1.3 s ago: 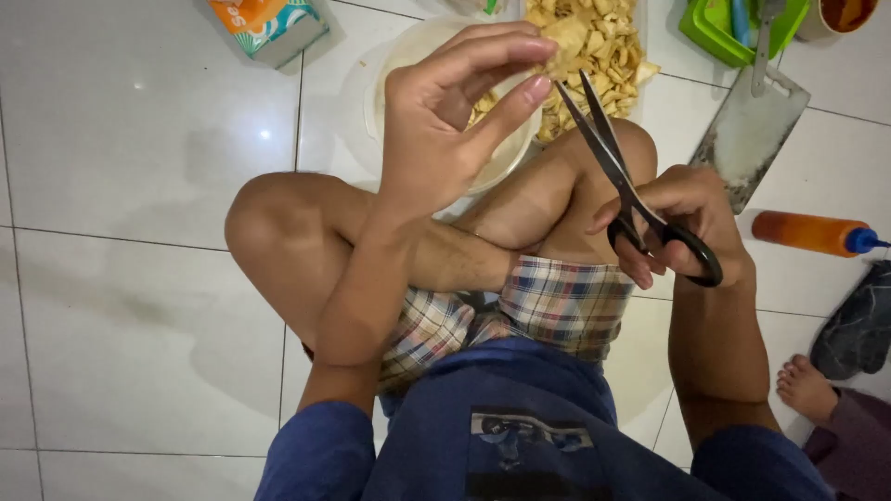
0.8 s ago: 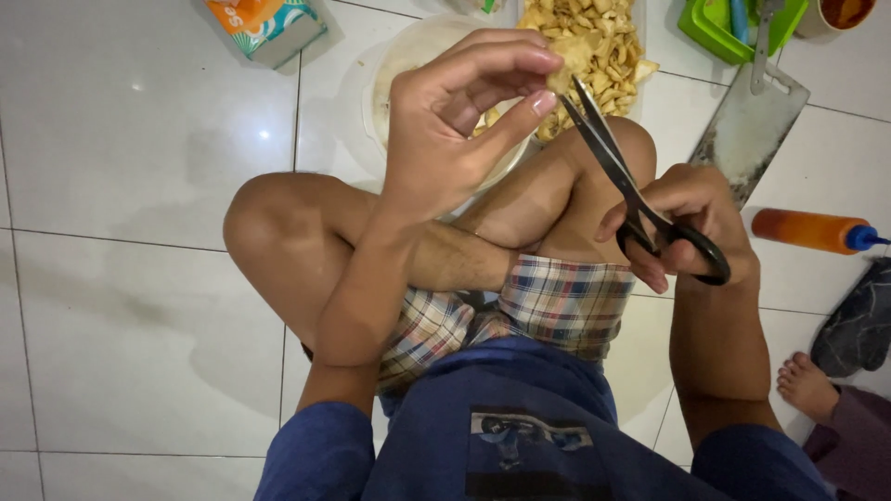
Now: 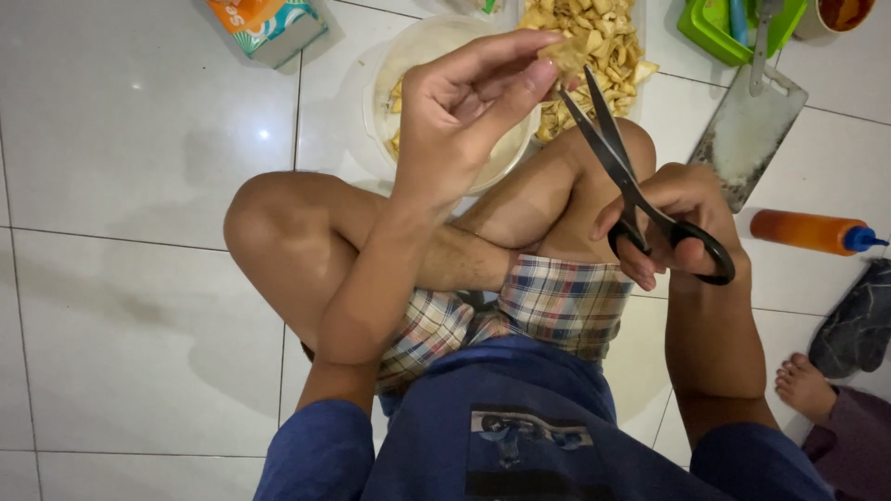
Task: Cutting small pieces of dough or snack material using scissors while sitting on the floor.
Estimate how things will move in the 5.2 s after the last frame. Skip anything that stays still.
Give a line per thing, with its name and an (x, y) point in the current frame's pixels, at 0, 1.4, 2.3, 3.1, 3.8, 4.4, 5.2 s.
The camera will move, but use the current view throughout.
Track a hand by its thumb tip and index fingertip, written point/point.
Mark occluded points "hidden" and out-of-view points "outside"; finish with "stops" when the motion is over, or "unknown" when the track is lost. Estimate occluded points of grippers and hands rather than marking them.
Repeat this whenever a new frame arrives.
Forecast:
small yellow snack piece: (564, 58) (566, 56) (561, 53) (559, 57) (574, 71) (562, 82) (557, 75)
left hand: (546, 87)/(547, 41) (547, 83)/(549, 46) (540, 73)/(542, 43) (546, 79)/(550, 44) (554, 92)/(562, 67) (551, 98)/(551, 74) (549, 93)/(547, 65)
right hand: (695, 252)/(607, 231) (681, 260)/(602, 233) (691, 257)/(603, 235) (682, 258)/(604, 234) (715, 258)/(616, 242) (689, 258)/(608, 237) (636, 257)/(600, 231)

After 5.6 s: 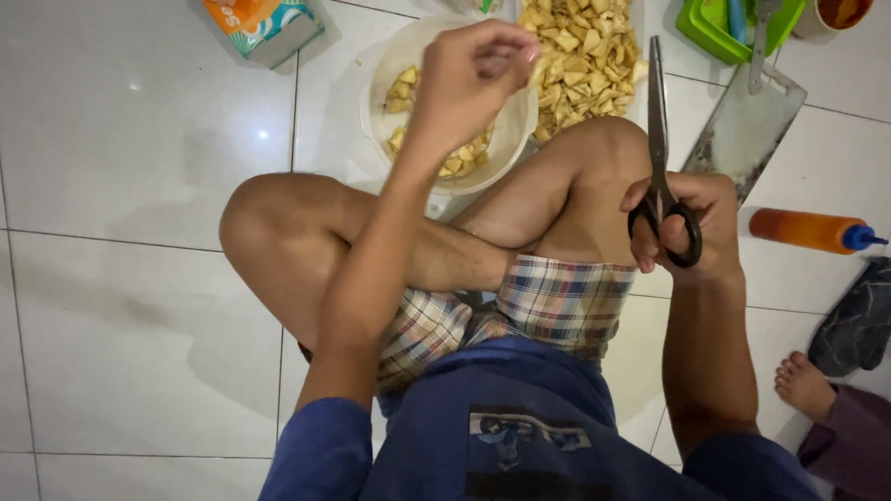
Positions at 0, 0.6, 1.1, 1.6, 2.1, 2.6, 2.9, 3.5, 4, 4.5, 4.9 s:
black-handled scissors: (659, 175) (624, 151) (609, 148) (612, 146) (624, 160) (617, 180) (616, 180) (616, 182) (606, 186) (611, 190) (622, 192)
small yellow snack piece: hidden hidden hidden hidden (540, 52) (539, 33) (516, 50) (511, 39) (528, 33) (539, 39) (548, 70)
left hand: (535, 65)/(537, 46) (430, 98)/(435, 90) (466, 128)/(468, 123) (473, 143)/(474, 131) (533, 62)/(528, 57) (526, 102)/(523, 21) (508, 61)/(521, 45) (523, 70)/(525, 27) (521, 76)/(504, 26) (528, 94)/(527, 33) (536, 119)/(540, 62)
right hand: (675, 224)/(630, 204) (599, 209)/(624, 134) (579, 210)/(606, 137) (585, 208)/(605, 135) (621, 218)/(602, 165) (633, 248)/(599, 190) (633, 248)/(598, 189) (631, 251)/(595, 191) (628, 252)/(589, 196) (647, 259)/(601, 207) (677, 250)/(613, 215)

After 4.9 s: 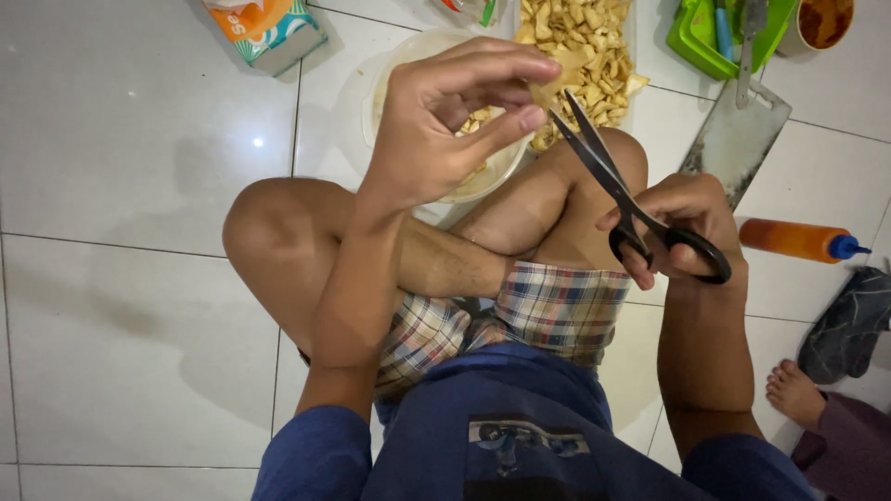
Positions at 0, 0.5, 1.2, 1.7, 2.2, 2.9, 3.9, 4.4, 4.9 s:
black-handled scissors: (624, 198) (623, 196) (617, 200) (612, 201) (616, 200) (622, 194) (679, 149) (654, 152) (648, 152)
left hand: (541, 126)/(547, 70) (543, 110)/(544, 61) (553, 120)/(554, 73) (544, 103)/(545, 64) (554, 114)/(553, 75) (557, 116)/(562, 96) (502, 45)/(502, 2) (456, 144)/(459, 140) (460, 135)/(465, 131)
right hand: (679, 256)/(615, 221) (674, 261)/(616, 220) (667, 270)/(608, 226) (663, 270)/(596, 224) (661, 271)/(603, 232) (683, 258)/(606, 228) (659, 205)/(641, 162) (636, 218)/(629, 138) (634, 217)/(622, 136)

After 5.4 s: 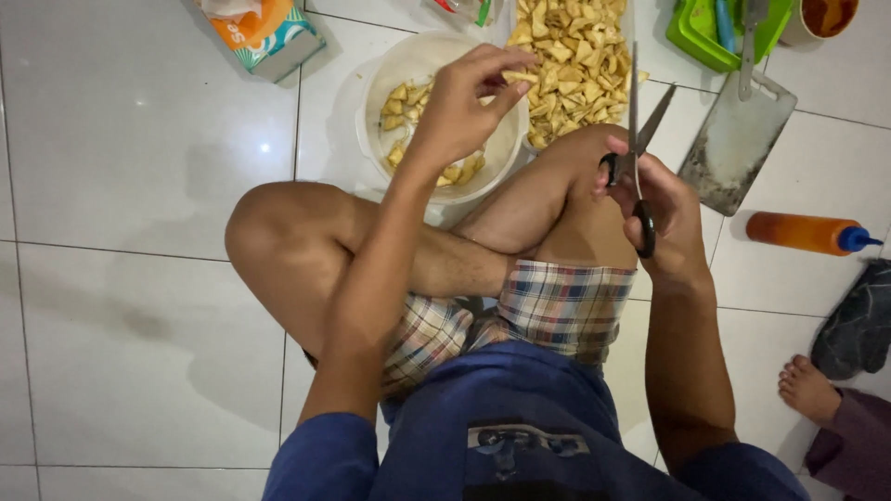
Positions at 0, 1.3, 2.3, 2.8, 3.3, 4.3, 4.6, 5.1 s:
black-handled scissors: (633, 157) (584, 216) (576, 234) (573, 221) (576, 222) (576, 224) (576, 228) (584, 230)
small yellow snack piece: (519, 77) (466, 80) (476, 92) (466, 79) (463, 79) (491, 101) (486, 105) (483, 109)
left hand: (527, 90)/(535, 65) (462, 120)/(452, 76) (479, 133)/(463, 83) (464, 110)/(447, 76) (460, 114)/(449, 83) (484, 120)/(490, 94) (479, 125)/(472, 83) (471, 124)/(479, 114)
right hand: (624, 224)/(607, 145) (643, 296)/(564, 244) (621, 304)/(552, 251) (643, 311)/(547, 245) (639, 309)/(548, 248) (623, 289)/(558, 250) (621, 294)/(559, 253) (647, 315)/(563, 260)

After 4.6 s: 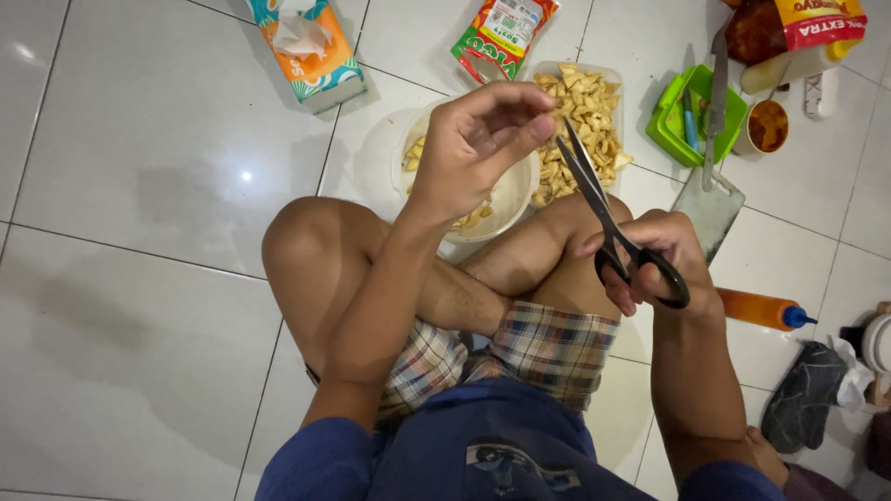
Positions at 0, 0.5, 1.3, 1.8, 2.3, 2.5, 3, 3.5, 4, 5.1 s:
black-handled scissors: (610, 224) (617, 225) (642, 223) (652, 211) (645, 211) (635, 208) (662, 189) (604, 201) (597, 212) (593, 224)
small yellow snack piece: hidden hidden hidden hidden hidden hidden (537, 150) (540, 130) (550, 110) (545, 101)
left hand: (551, 135)/(551, 105) (546, 134)/(553, 126) (547, 120)/(546, 106) (493, 136)/(507, 97) (472, 202)/(466, 190) (478, 204)/(472, 189) (539, 165)/(532, 153) (553, 146)/(519, 116) (541, 135)/(540, 113) (537, 142)/(536, 115)
right hand: (649, 272)/(591, 249) (672, 282)/(593, 256) (657, 267)/(620, 245) (638, 251)/(618, 215) (628, 250)/(612, 218) (616, 247)/(602, 218) (629, 229)/(625, 197) (583, 258)/(573, 210) (595, 275)/(564, 209) (611, 291)/(566, 231)

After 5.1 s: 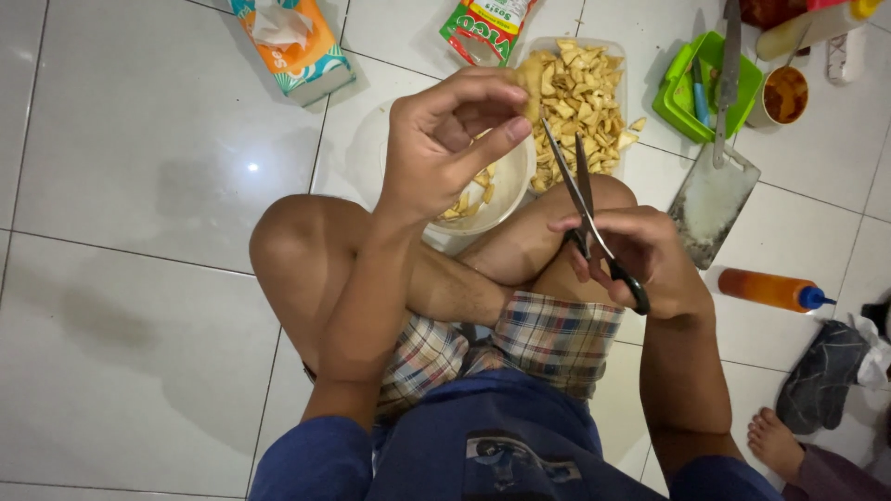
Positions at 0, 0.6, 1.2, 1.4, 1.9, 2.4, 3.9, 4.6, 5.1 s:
black-handled scissors: (588, 220) (601, 227) (605, 226) (609, 222) (606, 219) (608, 220) (584, 188) (773, 214) (750, 230)
small yellow snack piece: (529, 89) (541, 105) (544, 115) (548, 118) (548, 100) (553, 121) hidden hidden hidden
left hand: (523, 134)/(520, 106) (532, 153)/(531, 121) (534, 159)/(537, 124) (539, 162)/(541, 124) (545, 137)/(542, 83) (539, 134)/(548, 114) (477, 163)/(484, 143) (649, 149)/(651, 140) (617, 139)/(623, 133)
right hand: (605, 293)/(559, 227) (637, 286)/(583, 252) (639, 278)/(600, 259) (672, 277)/(596, 257) (642, 277)/(597, 256) (653, 276)/(597, 252) (561, 227)/(570, 188) (726, 237)/(745, 208) (708, 248)/(719, 226)

